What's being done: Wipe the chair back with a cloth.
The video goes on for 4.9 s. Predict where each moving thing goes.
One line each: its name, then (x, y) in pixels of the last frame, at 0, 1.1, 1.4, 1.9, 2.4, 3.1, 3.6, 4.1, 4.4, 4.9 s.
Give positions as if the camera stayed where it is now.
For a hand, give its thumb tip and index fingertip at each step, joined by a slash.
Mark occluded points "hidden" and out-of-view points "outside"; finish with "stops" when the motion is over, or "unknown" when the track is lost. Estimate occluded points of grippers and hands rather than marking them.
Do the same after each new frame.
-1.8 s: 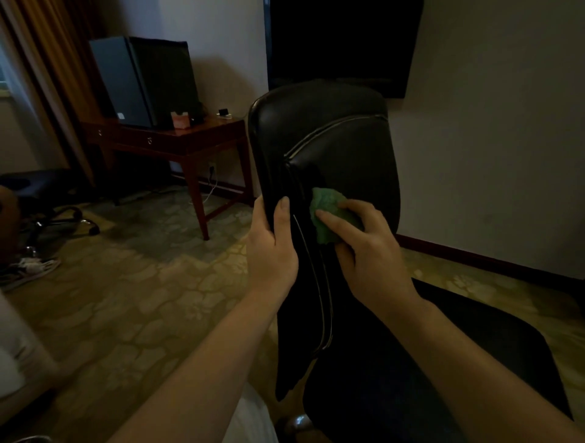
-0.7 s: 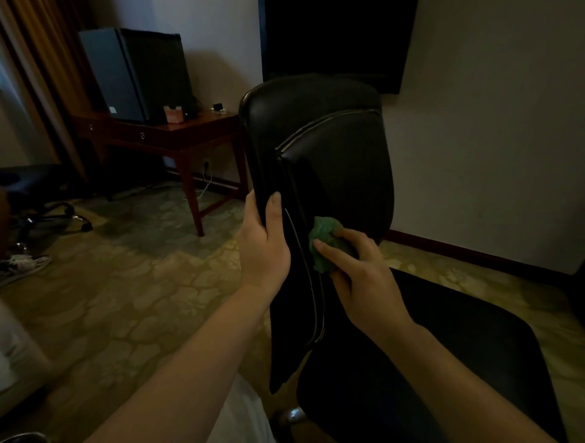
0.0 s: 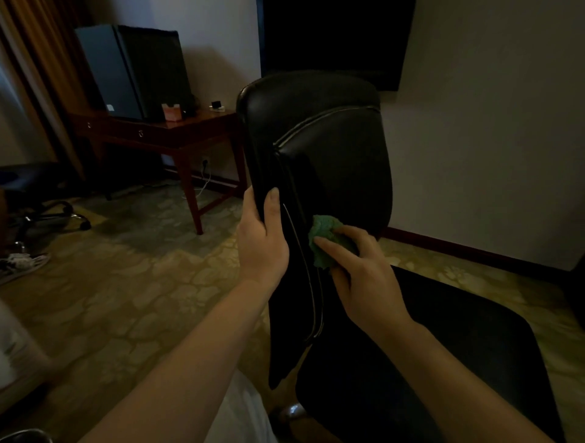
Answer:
green cloth: (326, 238) (323, 233) (331, 252) (330, 253) (326, 240) (331, 254) (332, 246) (335, 257) (326, 246) (331, 240)
left hand: (274, 189)/(277, 181) (275, 246)/(277, 231) (275, 247)/(277, 231) (275, 248)/(275, 232) (275, 252)/(274, 235) (276, 260)/(272, 242) stops
right hand: (334, 266)/(320, 237) (330, 262)/(315, 234) (338, 280)/(324, 252) (333, 282)/(320, 254) (333, 267)/(319, 239) (335, 283)/(321, 255) (339, 273)/(327, 246) (341, 286)/(328, 258) (328, 277)/(319, 247) (337, 268)/(339, 230)

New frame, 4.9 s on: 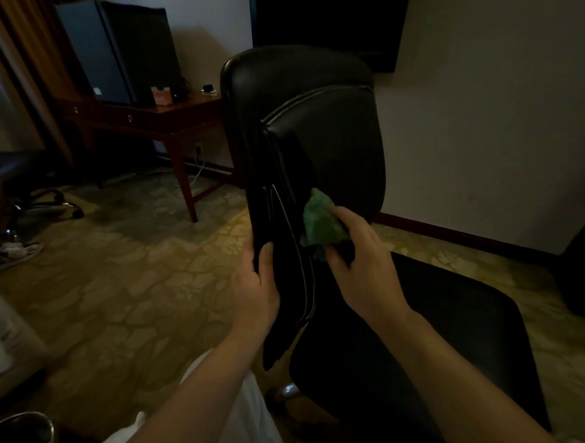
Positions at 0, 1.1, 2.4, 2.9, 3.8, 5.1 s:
green cloth: (321, 220) (319, 247) (315, 226) (319, 256) (325, 262) (323, 279)
left hand: (267, 239)/(261, 224) (265, 243)/(259, 225) (265, 241)/(265, 225) (265, 241)/(262, 225) (266, 243)/(261, 225) (273, 279)/(269, 263)
right hand: (326, 248)/(328, 211) (315, 275)/(316, 255) (314, 253)/(315, 232) (312, 283)/(313, 264) (323, 284)/(322, 268) (318, 300)/(317, 288)

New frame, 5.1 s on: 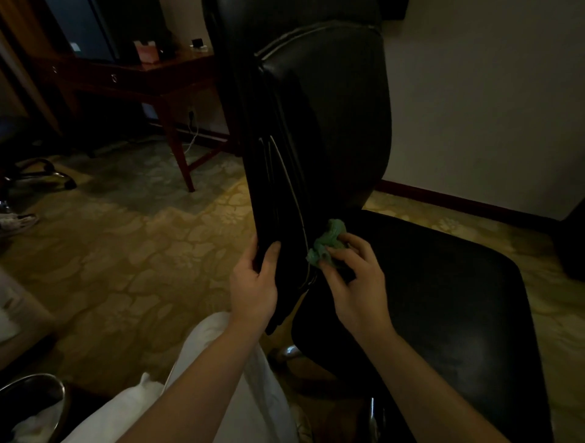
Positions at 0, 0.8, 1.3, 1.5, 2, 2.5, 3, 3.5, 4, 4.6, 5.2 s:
green cloth: (326, 242) (327, 256) (331, 248) (328, 262) (330, 259) (326, 273) (328, 246) (329, 268) (319, 288) (318, 287) (317, 292)
right hand: (322, 264)/(320, 251) (322, 274)/(320, 261) (329, 266)/(329, 253) (324, 281)/(323, 269) (328, 278)/(328, 265) (323, 291)/(320, 281) (323, 267)/(323, 253) (325, 285)/(326, 273) (316, 302)/(317, 291) (312, 302)/(315, 289) (314, 308)/(314, 296)

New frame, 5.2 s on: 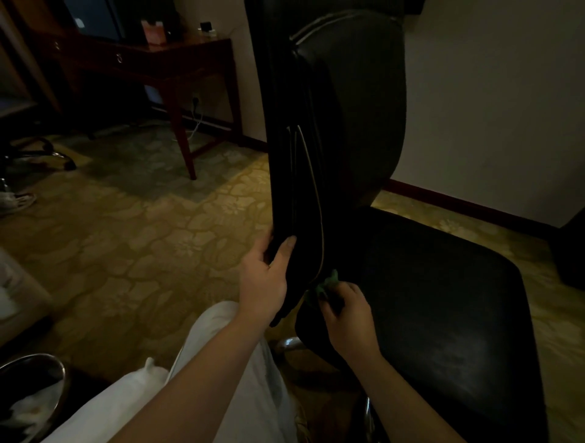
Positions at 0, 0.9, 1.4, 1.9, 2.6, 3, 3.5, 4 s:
green cloth: (325, 285) (371, 173) (329, 135) (338, 165) (342, 192) (326, 141) (337, 161) (336, 183)
black leather office chair: (350, 194) (353, 218) (353, 224) (352, 215) stops
left hand: (289, 238)/(285, 221) (293, 175)/(297, 163) (293, 143)/(303, 135) (296, 148)/(294, 134) (295, 153)/(294, 136) (289, 154)/(291, 133) (290, 154)/(291, 133) (290, 156)/(291, 138)
right hand: (322, 301)/(322, 289) (362, 208)/(364, 178) (327, 181)/(322, 133) (331, 220)/(327, 172) (339, 238)/(334, 196) (321, 186)/(318, 142) (336, 204)/(329, 165) (332, 226)/(325, 186)

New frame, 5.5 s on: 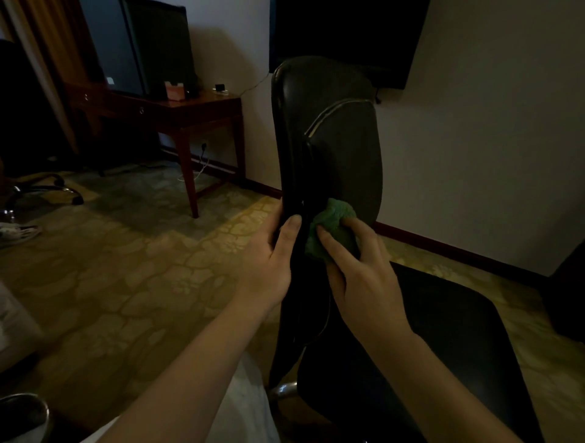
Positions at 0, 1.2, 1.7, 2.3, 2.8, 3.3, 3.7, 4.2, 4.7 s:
green cloth: (332, 227) (328, 216) (336, 259) (340, 264) (336, 242) (352, 275) (340, 279) (350, 274) (342, 297)
left hand: (294, 212)/(297, 196) (291, 216)/(293, 197) (294, 214)/(297, 197) (295, 217)/(296, 197) (294, 235)/(295, 215) (294, 260)/(295, 238) stops
right hand: (329, 260)/(325, 232) (331, 243)/(324, 217) (335, 291)/(330, 264) (337, 292)/(327, 265) (336, 271)/(326, 244) (349, 302)/(344, 277) (338, 307)/(331, 279) (350, 300)/(343, 274) (342, 324)/(334, 296)

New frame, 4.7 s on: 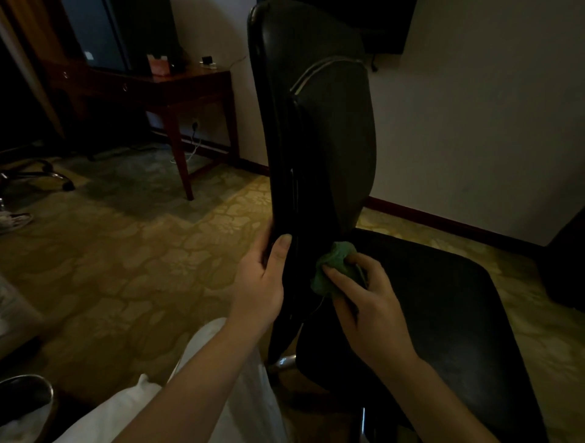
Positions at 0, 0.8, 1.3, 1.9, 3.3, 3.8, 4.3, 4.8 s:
green cloth: (335, 267) (336, 262) (334, 263) (331, 231) (336, 263) (333, 305) (334, 293) (337, 264)
left hand: (285, 233)/(285, 210) (285, 234)/(282, 209) (285, 234)/(281, 211) (285, 235)/(281, 211) (288, 250)/(279, 224) (288, 252)/(279, 226) (287, 249)/(277, 226) (289, 256)/(279, 229)
right hand: (335, 294)/(327, 267) (336, 288)/(328, 262) (330, 293)/(326, 264) (329, 261)/(323, 232) (335, 292)/(330, 262) (330, 332)/(326, 303) (331, 319)/(327, 292) (337, 290)/(335, 262)

